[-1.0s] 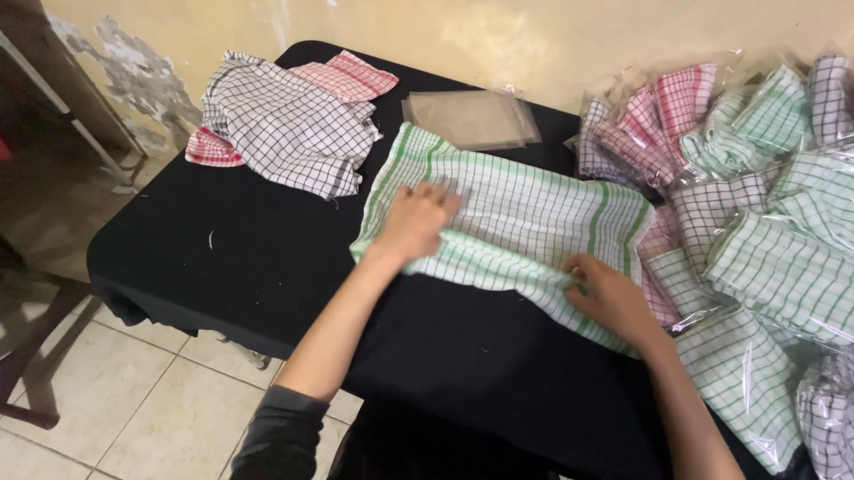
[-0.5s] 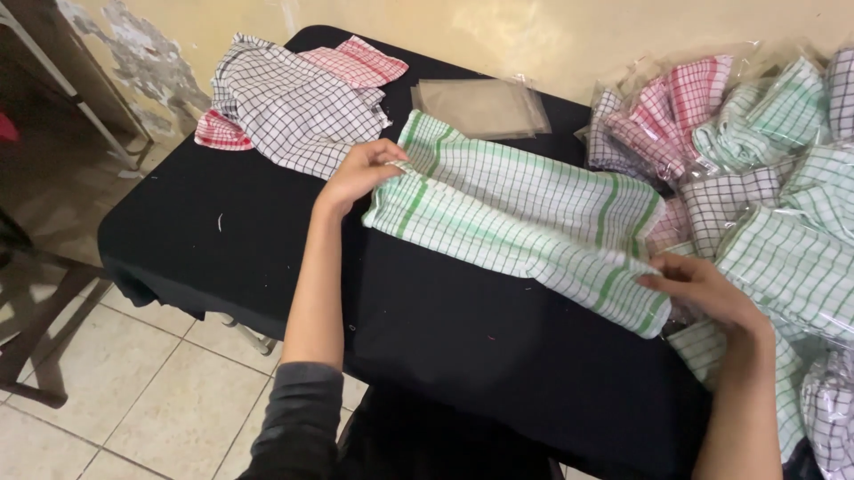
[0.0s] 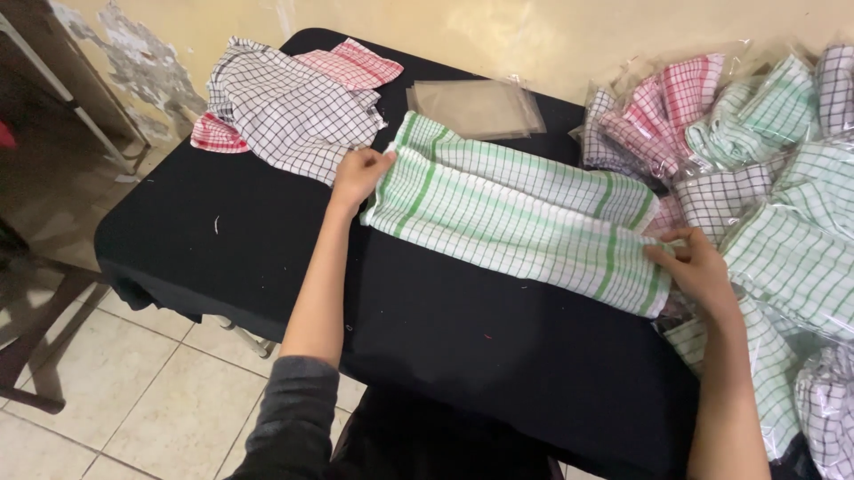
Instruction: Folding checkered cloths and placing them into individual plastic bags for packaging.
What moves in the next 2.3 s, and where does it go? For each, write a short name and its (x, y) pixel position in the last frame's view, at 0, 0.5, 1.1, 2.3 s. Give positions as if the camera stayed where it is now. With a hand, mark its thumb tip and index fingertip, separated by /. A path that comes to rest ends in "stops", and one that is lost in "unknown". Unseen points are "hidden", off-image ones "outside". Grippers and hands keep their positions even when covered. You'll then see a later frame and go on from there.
green and white checkered cloth: (515, 216) (515, 217) (510, 218) (509, 234)
left hand: (397, 155)/(377, 176) (383, 187)/(380, 192) (375, 164)/(374, 152) (376, 215)/(366, 204)
right hand: (650, 248)/(663, 244) (659, 297)/(646, 288) (648, 300)/(630, 280) (656, 326)/(642, 330)

